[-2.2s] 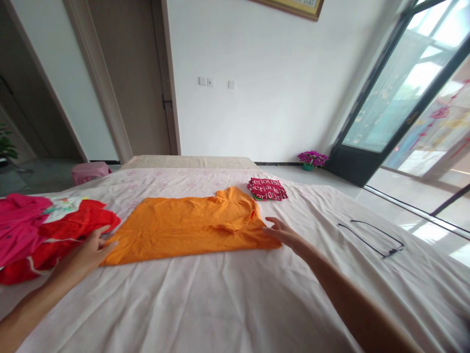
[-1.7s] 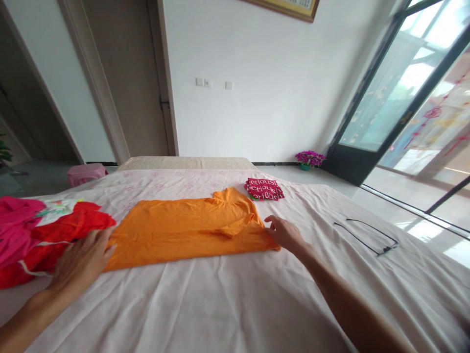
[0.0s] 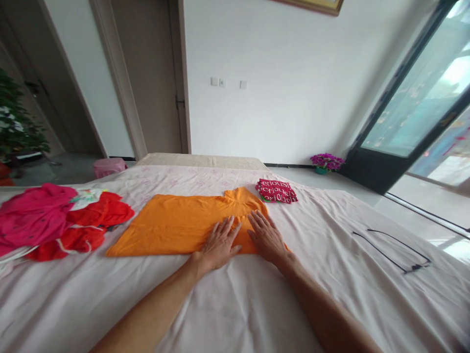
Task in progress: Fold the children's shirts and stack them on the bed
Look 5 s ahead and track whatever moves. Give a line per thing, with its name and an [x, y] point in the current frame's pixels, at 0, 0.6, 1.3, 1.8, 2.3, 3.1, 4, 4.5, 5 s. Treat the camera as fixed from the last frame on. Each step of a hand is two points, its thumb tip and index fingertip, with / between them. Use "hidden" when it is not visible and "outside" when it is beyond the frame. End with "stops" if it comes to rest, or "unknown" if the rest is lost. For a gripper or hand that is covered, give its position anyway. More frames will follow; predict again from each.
orange children's T-shirt: [203, 223] [202, 223] [202, 223] [202, 223] [202, 223] [200, 226] [198, 225] [199, 231] [198, 233]
left hand: [241, 248]/[240, 224] [159, 233]/[162, 218] [158, 232]/[161, 220] [166, 235]/[167, 220] [171, 236]/[174, 220] [161, 197]/[166, 192] [145, 210]/[148, 205] [138, 220]/[140, 217] [132, 222]/[139, 223]
right hand: [250, 231]/[249, 217] [246, 236]/[244, 221] [246, 235]/[245, 220] [248, 235]/[247, 220] [249, 234]/[248, 218] [250, 194]/[248, 191] [257, 206]/[254, 202] [262, 224]/[261, 227] [279, 233]/[268, 229]

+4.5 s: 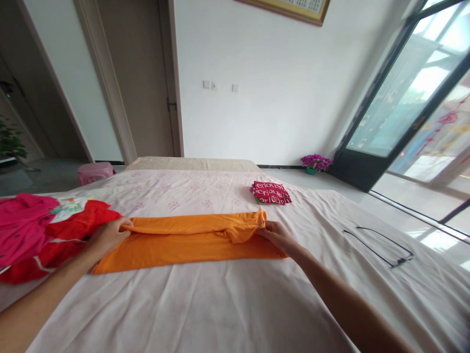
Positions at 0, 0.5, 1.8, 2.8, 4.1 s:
left hand: [128, 229]/[131, 226] [122, 231]/[129, 232] [256, 242]/[259, 241] [143, 228]/[140, 218] [146, 218]/[148, 214]
right hand: [259, 227]/[258, 230] [275, 235]/[265, 232] [268, 211]/[263, 205] [239, 232]/[239, 218] [240, 232]/[239, 218]

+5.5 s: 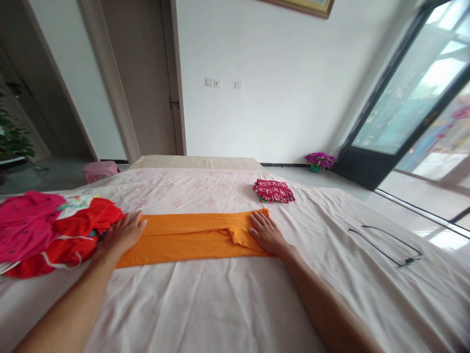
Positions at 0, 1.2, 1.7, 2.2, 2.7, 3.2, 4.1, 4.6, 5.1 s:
orange children's T-shirt: [200, 236] [200, 236] [197, 238] [214, 236] [236, 236] [226, 236] [218, 234] [226, 235] [224, 236]
right hand: [251, 229]/[251, 216] [230, 249]/[231, 228] [232, 244]/[230, 227] [240, 224]/[233, 222] [232, 224]/[227, 226] [227, 229]/[222, 219] [218, 221]/[211, 208] [231, 224]/[230, 208] [225, 239]/[226, 221]

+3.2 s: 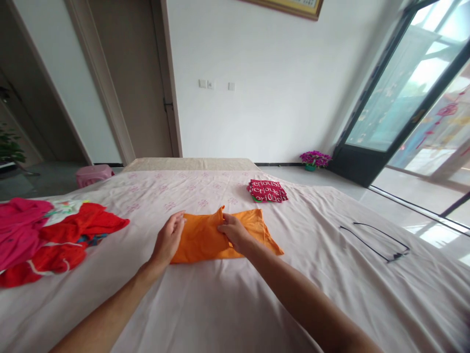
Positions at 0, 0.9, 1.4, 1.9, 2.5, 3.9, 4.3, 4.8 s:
orange children's T-shirt: [217, 237] [208, 236] [218, 237] [216, 237] [236, 237] [249, 234] [245, 229] [214, 234]
left hand: [182, 219]/[184, 213] [188, 220]/[189, 209] [210, 238]/[204, 222] unknown
right hand: [217, 231]/[212, 220] [208, 223]/[202, 210] [222, 225]/[222, 210] [217, 240]/[218, 222] [251, 200]/[236, 208] [256, 233]/[257, 219] [263, 217]/[270, 208] [238, 216]/[234, 209]

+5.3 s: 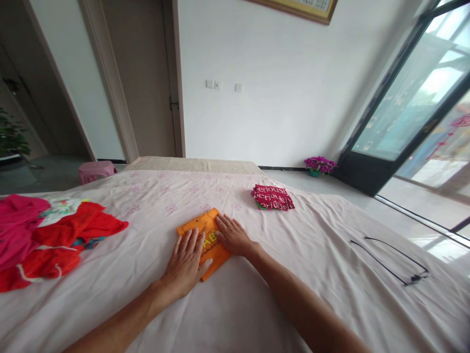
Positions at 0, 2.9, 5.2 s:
orange children's T-shirt: [209, 242] [273, 194] [277, 196]
pink children's T-shirt with cartoon print: [16, 226] hidden [74, 209]
left hand: [209, 259]/[204, 235] [178, 238]/[174, 223] [137, 212]/[138, 198]
right hand: [217, 234]/[217, 219] [276, 184]/[279, 177] [227, 233]/[226, 225]

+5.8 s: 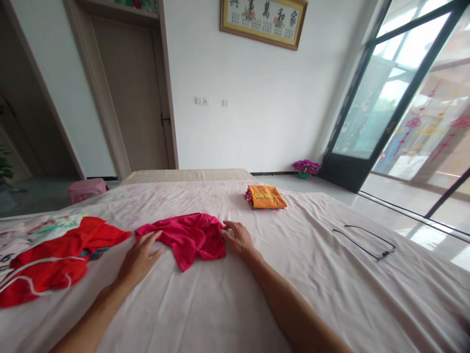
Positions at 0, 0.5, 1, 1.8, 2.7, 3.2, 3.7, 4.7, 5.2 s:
pink children's T-shirt with cartoon print: [187, 235] [191, 234] [197, 228] [195, 233] [191, 232] [193, 224] [192, 172] [196, 219] [196, 225]
left hand: [159, 246]/[160, 232] [165, 243]/[167, 241] [165, 238]/[167, 236] [129, 235]/[127, 230] [131, 236]/[131, 233] [105, 222]/[98, 219] [121, 157]/[120, 155] [123, 256]/[127, 253] [127, 260]/[129, 258]
right hand: [222, 232]/[223, 224] [231, 225]/[228, 229] [245, 217]/[243, 220] [253, 216]/[256, 211] [226, 258]/[224, 251] [252, 205]/[252, 211] [246, 147]/[251, 147] [259, 227]/[259, 227] [261, 234]/[255, 228]

